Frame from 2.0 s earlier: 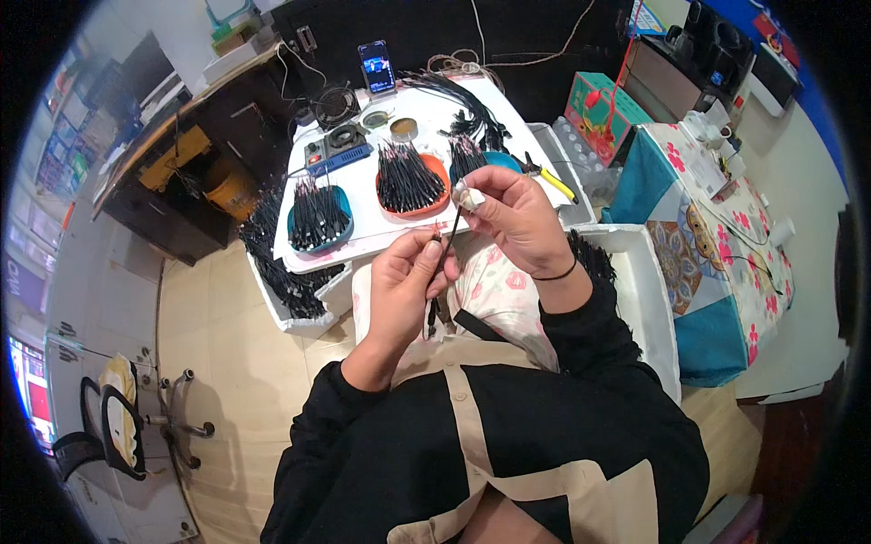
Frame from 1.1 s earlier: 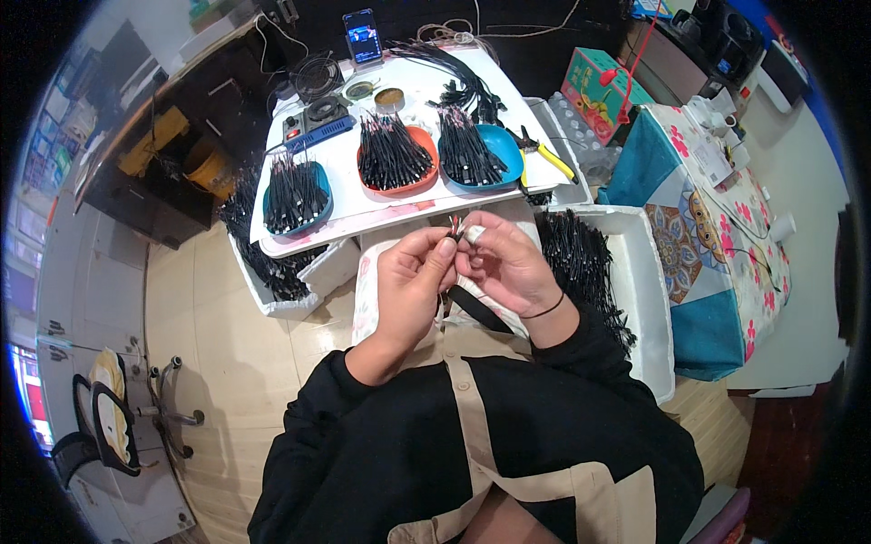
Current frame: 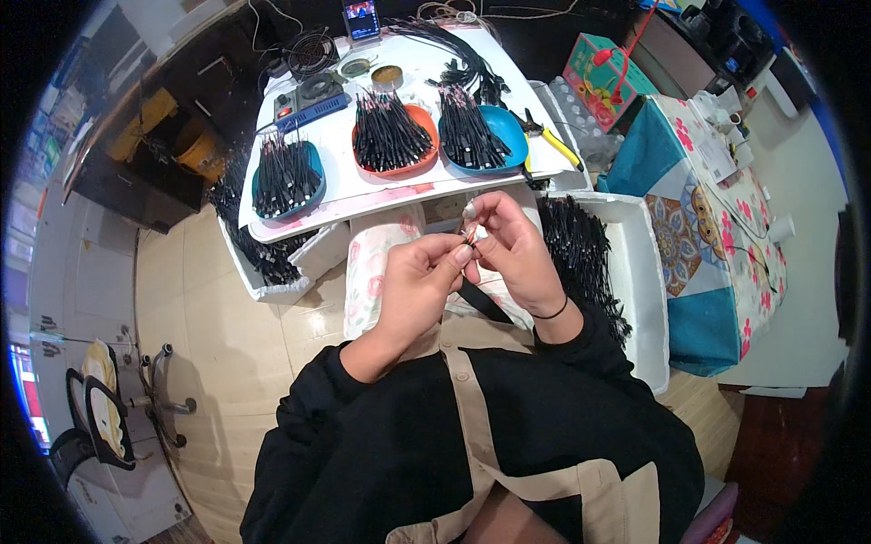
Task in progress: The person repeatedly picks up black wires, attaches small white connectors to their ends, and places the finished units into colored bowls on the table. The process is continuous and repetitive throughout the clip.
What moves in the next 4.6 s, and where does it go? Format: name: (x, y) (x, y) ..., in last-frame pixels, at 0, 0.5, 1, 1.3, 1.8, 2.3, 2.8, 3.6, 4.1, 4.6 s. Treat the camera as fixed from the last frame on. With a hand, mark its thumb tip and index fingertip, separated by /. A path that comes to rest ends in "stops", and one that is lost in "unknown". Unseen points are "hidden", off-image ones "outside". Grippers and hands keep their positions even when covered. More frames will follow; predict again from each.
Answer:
black multi-lead cable bundle: (460, 261) (461, 265) (452, 291) (459, 289) (441, 281) (430, 282) (448, 288) (430, 299) (441, 304) (432, 300)
left hand: (469, 249)/(479, 253) (468, 264)/(478, 271) (463, 286)/(471, 294) (471, 287)/(477, 287) (459, 277)/(461, 270) (457, 301)/(467, 276) (454, 296)/(463, 297) (424, 287)/(436, 285) (443, 306)/(454, 295) (440, 295)/(450, 291)
right hand: (473, 231)/(471, 210) (477, 251)/(492, 253) (493, 284)/(487, 265) (494, 279)/(499, 266) (499, 269)/(499, 246) (488, 277)/(491, 270) (484, 291)/(472, 259) (479, 287)/(474, 263) (470, 301)/(470, 290) (476, 299)/(477, 281)

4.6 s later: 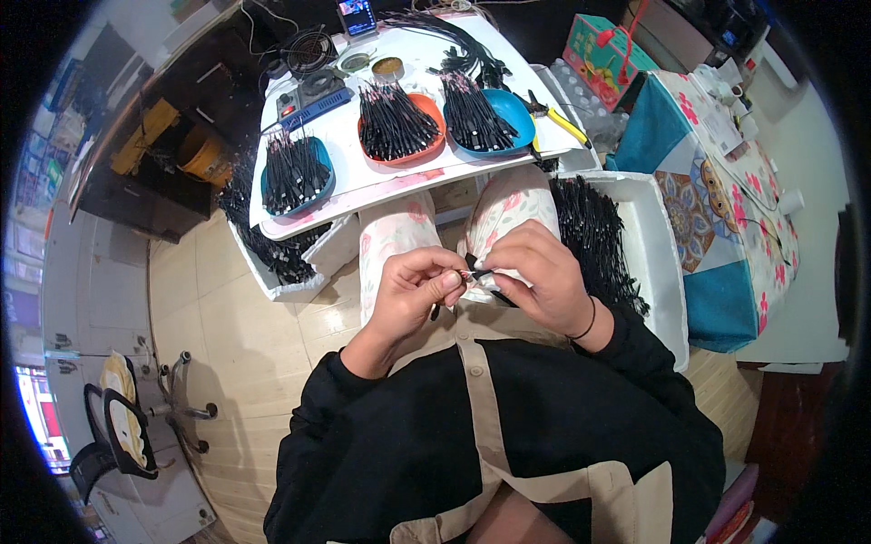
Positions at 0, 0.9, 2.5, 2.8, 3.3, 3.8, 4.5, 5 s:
black multi-lead cable bundle: (449, 283) (458, 315) (360, 193) (341, 141) (342, 156) (329, 152) (316, 150) (294, 171)
left hand: (457, 278)/(466, 273) (454, 299)/(469, 295) (376, 137)/(376, 120) (383, 59)/(387, 52) (378, 77)/(383, 74) (376, 75)/(379, 74) (319, 80)/(318, 75) (304, 94)/(305, 90)
right hand: (493, 280)/(493, 261) (485, 301)/(485, 291) (474, 217)/(472, 209) (471, 236)/(469, 229) (465, 235)/(465, 226) (462, 234)/(464, 230) (465, 232)/(461, 222) (458, 233)/(458, 223)

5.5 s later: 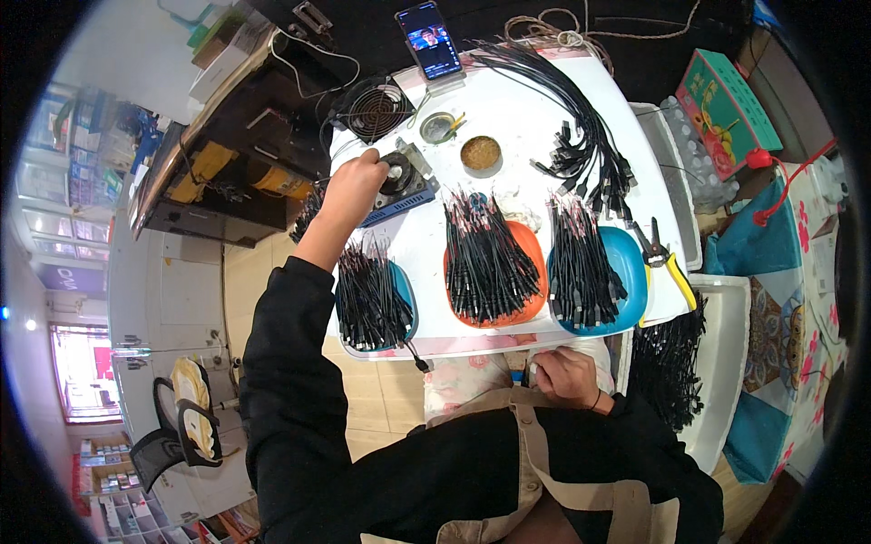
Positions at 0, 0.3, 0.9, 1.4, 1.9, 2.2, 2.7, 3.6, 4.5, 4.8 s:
black multi-lead cable bundle: (370, 279) (370, 276) (536, 406) (707, 409) hidden hidden hidden hidden hidden hidden
bunch of short black cables: hidden hidden hidden hidden hidden hidden hidden (486, 382) (488, 418) (486, 423)
left hand: (374, 177)/(378, 172) (374, 176)/(375, 173) (570, 382)/(579, 358) (559, 406)/(566, 403) (458, 362)/(465, 361) (375, 273)/(369, 274) (371, 266)/(370, 268) (461, 357)/(484, 345) (485, 408)/(508, 408) (484, 409)/(506, 413)
right hand: (539, 369)/(540, 361) (542, 369)/(543, 361) (525, 426)/(517, 384) (739, 414)/(726, 413) (683, 325)/(686, 330) (708, 313)/(707, 316) (533, 243)/(541, 241) (504, 397)/(512, 390) (510, 401)/(502, 383) (504, 409)/(498, 393)

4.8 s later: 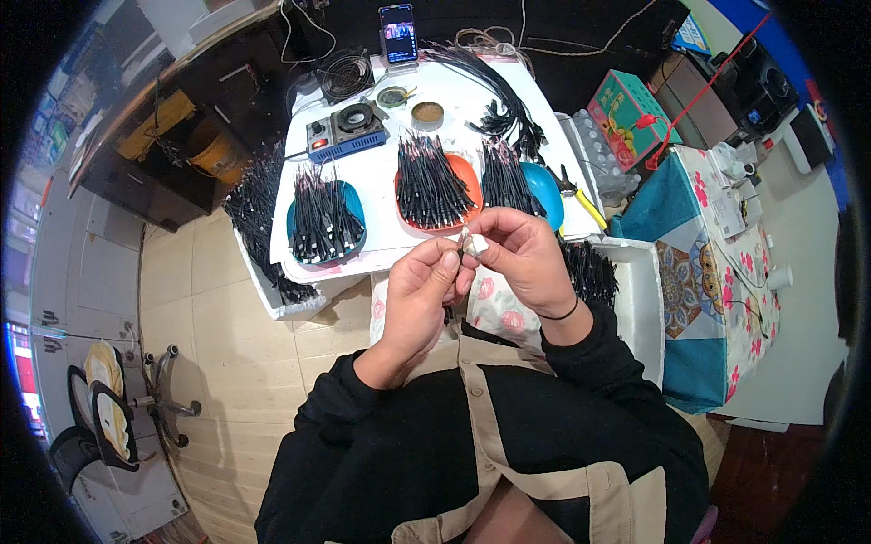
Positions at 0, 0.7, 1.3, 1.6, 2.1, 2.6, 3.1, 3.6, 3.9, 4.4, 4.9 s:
bunch of short black cables: (456, 269) (450, 276) (445, 283) (458, 273) (451, 260) (451, 253) (473, 241) (471, 261) (471, 265) (477, 278) (456, 269)
left hand: (454, 252)/(473, 259) (443, 258)/(458, 257) (443, 266)/(459, 276) (454, 269)/(465, 260) (454, 242)/(467, 237) (455, 230)/(465, 226) (471, 205)/(487, 200) (471, 235)/(484, 231) (474, 244)/(487, 239) (480, 265)/(494, 269) (469, 241)/(480, 245)
right hand: (474, 244)/(465, 236) (462, 263)/(468, 248) (462, 259)/(455, 249) (473, 247)/(467, 240) (503, 201)/(503, 192) (527, 180)/(532, 176) (491, 256)/(498, 248) (497, 240)/(497, 228) (491, 236)/(491, 227) (499, 252)/(487, 239) (526, 118)/(526, 123)

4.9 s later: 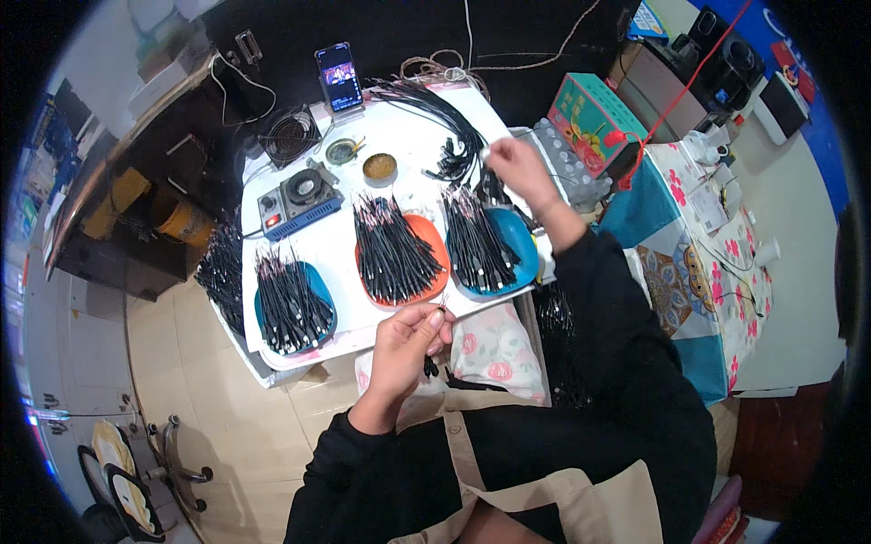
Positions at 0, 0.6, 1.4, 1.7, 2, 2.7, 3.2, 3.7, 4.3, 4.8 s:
bunch of short black cables: (431, 347) (419, 344) (407, 352) (406, 336) (374, 309) (425, 385) (413, 339) (416, 378) (432, 385) (427, 373)
long black USB cable: hidden (459, 125) (482, 108) (471, 243) (416, 364) (427, 335) (413, 335) (417, 375) (432, 385) (427, 373)
left hand: (441, 316)/(453, 317) (427, 318)/(436, 318) (392, 316)/(408, 318) (384, 293)/(402, 290) (329, 257)/(351, 258) (424, 357)/(437, 364) (405, 326)/(416, 314) (413, 359)/(428, 351) (433, 373)/(447, 368) (431, 363)/(445, 357)
right hand: (485, 155)/(486, 159) (464, 136)/(476, 130) (474, 75)/(481, 84) (491, 200)/(495, 199) (451, 399)/(455, 392) (430, 304)/(425, 291) (428, 314)/(422, 305) (435, 352)/(417, 339) (438, 353)/(425, 340) (437, 345)/(433, 320)

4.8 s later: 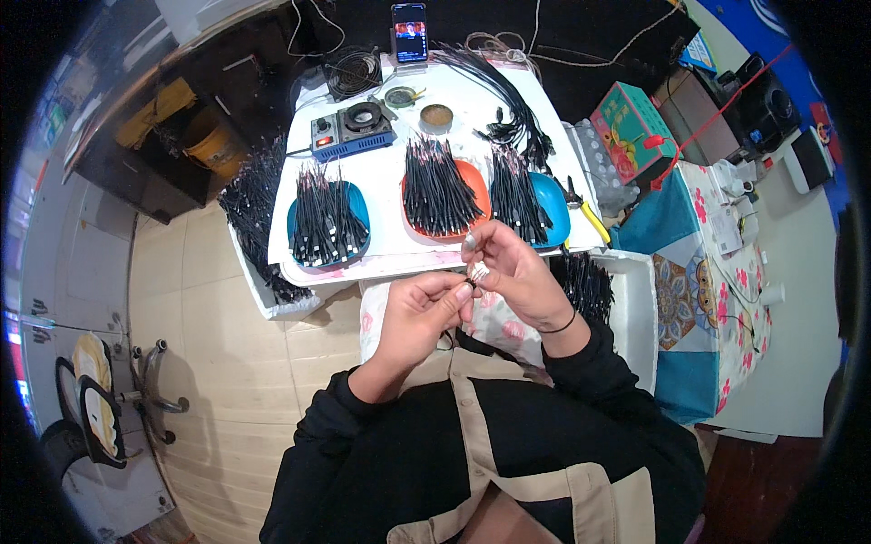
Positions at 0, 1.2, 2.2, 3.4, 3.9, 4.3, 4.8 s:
bunch of short black cables: (460, 296) (456, 327) (430, 316) (456, 341) (466, 337) (445, 328) (454, 351)
long black USB cable: (460, 296) (458, 323) (457, 310) (456, 341) (466, 337) (460, 334) (454, 351)
left hand: (466, 287)/(480, 285) (469, 307)/(481, 313) (461, 319)/(475, 299) (456, 325)/(469, 316) (469, 330)/(479, 322) (464, 356)/(479, 348) (448, 313)/(463, 318)
right hand: (478, 267)/(475, 246) (497, 302)/(495, 289) (489, 301)/(486, 307) (525, 285)/(519, 275) (500, 326)/(498, 318) (491, 344)/(484, 351) (495, 304)/(486, 290)

